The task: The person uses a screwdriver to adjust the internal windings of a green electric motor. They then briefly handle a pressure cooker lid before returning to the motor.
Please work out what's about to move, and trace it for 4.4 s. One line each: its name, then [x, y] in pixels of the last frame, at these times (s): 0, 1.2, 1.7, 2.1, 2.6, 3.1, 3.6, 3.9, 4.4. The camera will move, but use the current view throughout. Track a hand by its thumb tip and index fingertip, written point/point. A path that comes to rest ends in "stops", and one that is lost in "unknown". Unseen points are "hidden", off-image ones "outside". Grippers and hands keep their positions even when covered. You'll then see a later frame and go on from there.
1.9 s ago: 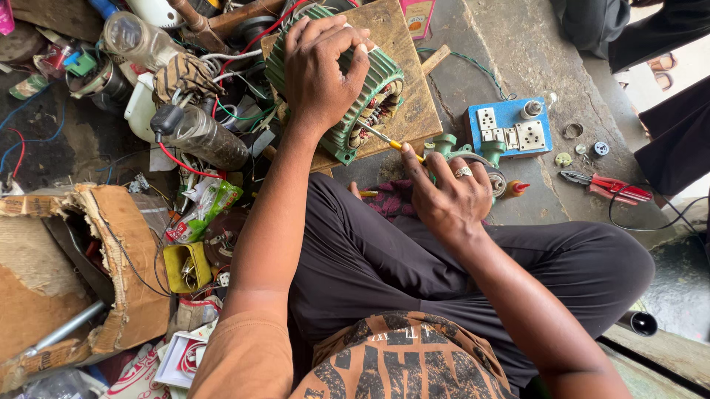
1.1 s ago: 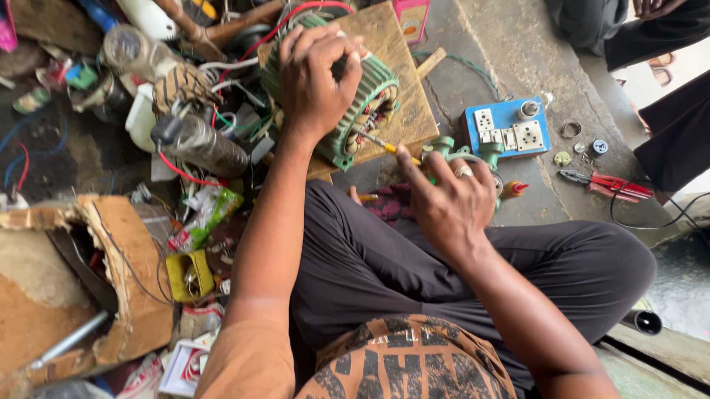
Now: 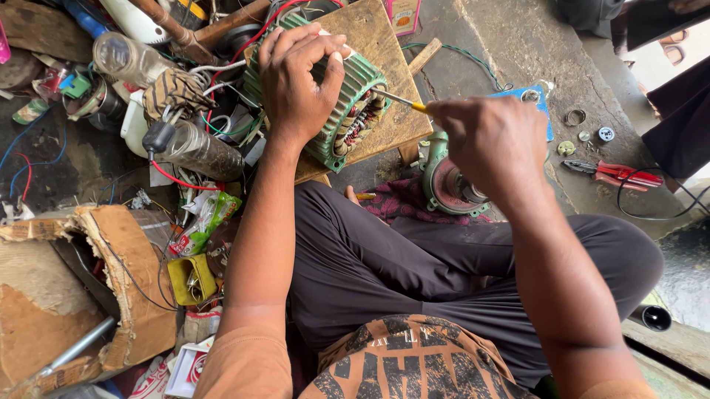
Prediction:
yellow and green screwdriver: [425, 110] [413, 118] [407, 116] [407, 120] [428, 117] [424, 110] [414, 125] [418, 110] [425, 103]
right hand: [442, 115]/[432, 107] [430, 132]/[418, 119] [426, 128]/[410, 109] [413, 140]/[404, 118] [438, 127]/[430, 113] [435, 121]/[427, 111] [423, 136]/[412, 113] [439, 125]/[418, 105] [432, 113]/[419, 97]

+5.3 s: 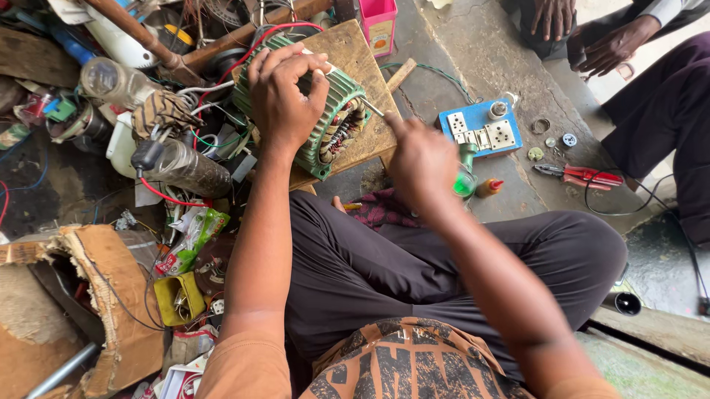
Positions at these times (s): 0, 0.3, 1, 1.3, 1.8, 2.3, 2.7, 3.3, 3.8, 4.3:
yellow and green screwdriver: [393, 122] [387, 126] [409, 124] [412, 112] [399, 132] [409, 117] [403, 126] [410, 127] [405, 120] [402, 124]
right hand: [408, 140]/[390, 109] [400, 152]/[390, 114] [425, 147]/[415, 129] [433, 129]/[423, 117] [411, 148]/[406, 138] [429, 136]/[422, 125] [432, 150]/[413, 126] [435, 148]/[416, 129] [437, 136]/[415, 122] [424, 143]/[407, 120]

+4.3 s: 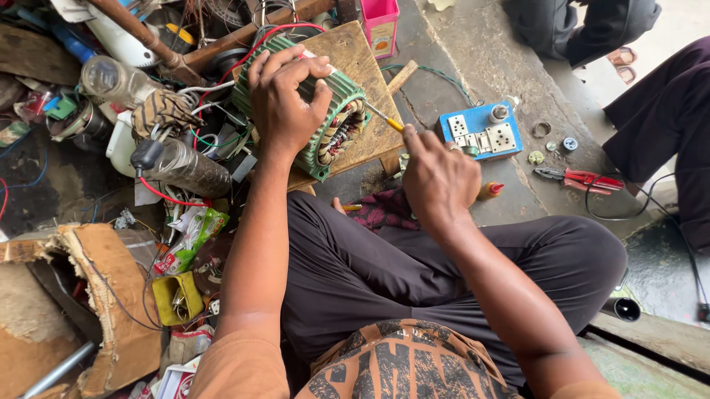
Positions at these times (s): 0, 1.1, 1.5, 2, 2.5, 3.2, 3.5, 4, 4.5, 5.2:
yellow and green screwdriver: [401, 129] [394, 132] [421, 119] [384, 217] [385, 224] [381, 197] [381, 190] [384, 200] [386, 175] [390, 190]
left hand: [322, 80]/[326, 72] [323, 83]/[328, 74] [320, 84]/[326, 74] [319, 88]/[325, 76] [384, 109]/[366, 97] [389, 79]/[374, 80] [385, 78]/[376, 79] stops
right hand: [422, 148]/[406, 125] [413, 155]/[405, 130] [448, 138]/[426, 117] [397, 238]/[398, 217] [399, 248]/[399, 231] [395, 215]/[392, 203] [397, 206]/[390, 195] [398, 217]/[392, 204] [410, 192]/[398, 178] [410, 208]/[399, 196]

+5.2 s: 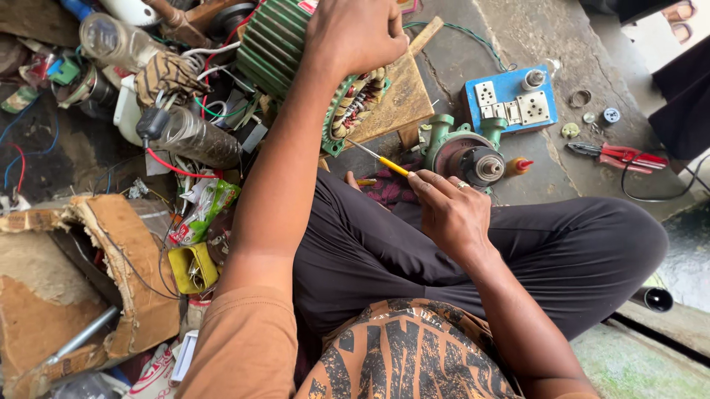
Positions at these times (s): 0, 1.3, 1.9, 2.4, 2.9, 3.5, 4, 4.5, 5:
right hand: [422, 191]/[411, 177] [405, 197]/[399, 187] [419, 182]/[408, 170] [414, 185]/[400, 170] [416, 185]/[408, 178] [419, 187]/[404, 174] [428, 190]/[411, 172] [421, 181]/[406, 170] [407, 190]/[396, 179]

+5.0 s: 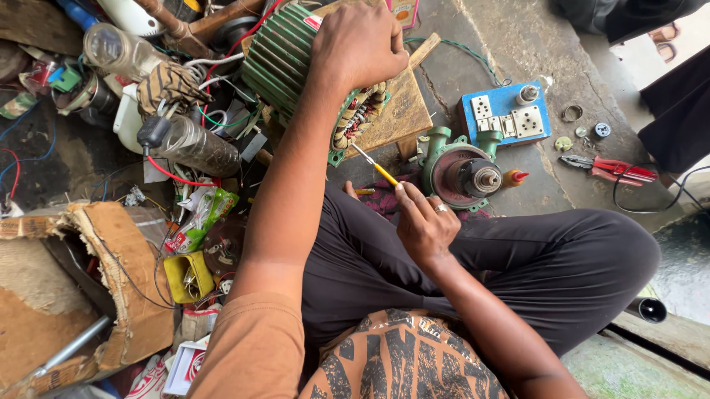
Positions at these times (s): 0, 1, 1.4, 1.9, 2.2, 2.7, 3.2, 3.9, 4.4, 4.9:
green ribbed electric motor housing: [312, 81] [308, 87] [312, 75] [314, 79] [317, 69] [313, 70] [297, 35] [300, 26] [293, 22] [292, 22]
yellow and green screwdriver: [393, 182] [387, 186] [387, 235] [403, 200] [410, 176] [398, 170] [364, 95] [317, 57] [326, 36] [308, 49]
left hand: [392, 49]/[387, 53] [403, 47]/[387, 48] [360, 113]/[312, 56] [326, 104]/[311, 52] [337, 101]/[323, 48] [288, 61]/[294, 11] [273, 8]/[266, 10] outside/[268, 3] outside outside/[264, 1]
right hand: [406, 197]/[395, 185] [405, 210]/[394, 193] [401, 247]/[398, 236] [417, 219]/[415, 208] [421, 192]/[419, 185] [415, 190]/[413, 178] [384, 112]/[393, 108] [339, 31]/[354, 48] [343, 44]/[361, 39] [324, 49]/[330, 55]

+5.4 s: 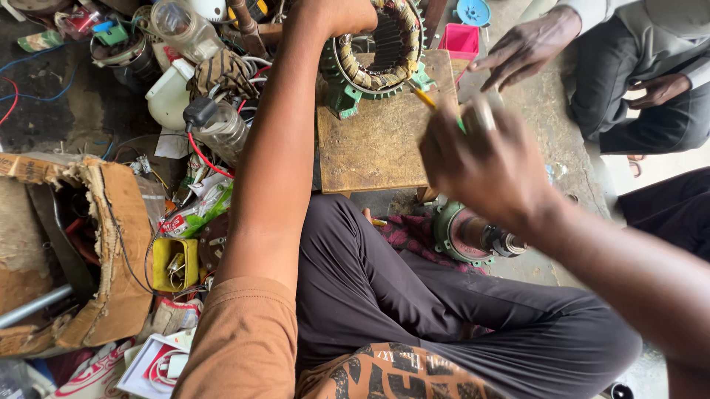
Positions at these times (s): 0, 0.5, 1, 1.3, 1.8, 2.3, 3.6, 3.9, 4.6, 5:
green ribbed electric motor housing: [375, 49] [377, 54] [369, 49] [368, 50] [364, 49] [350, 52] [363, 49] [362, 48] [360, 44] [364, 51]
yellow and green screwdriver: [429, 102] [422, 64] [473, 79] [455, 77] [446, 73] hidden [458, 74] [460, 73] [449, 65] [455, 74]
left hand: [360, 21]/[355, 26] [359, 20]/[353, 29] [360, 19]/[352, 18] [357, 20]/[350, 16] [357, 19]/[350, 14] [352, 17]/[345, 10] [352, 26]/outside [351, 25]/outside [348, 17]/[335, 6] [351, 24]/[342, 5]
right hand: [444, 125]/[444, 122] [459, 75]/[444, 73] [502, 88]/[498, 90] [486, 89]/[473, 88] [472, 86]/[450, 89] [428, 49]/[422, 50] [493, 95]/[485, 93] [497, 96]/[492, 97] [483, 83]/[482, 85] [493, 88]/[479, 77]

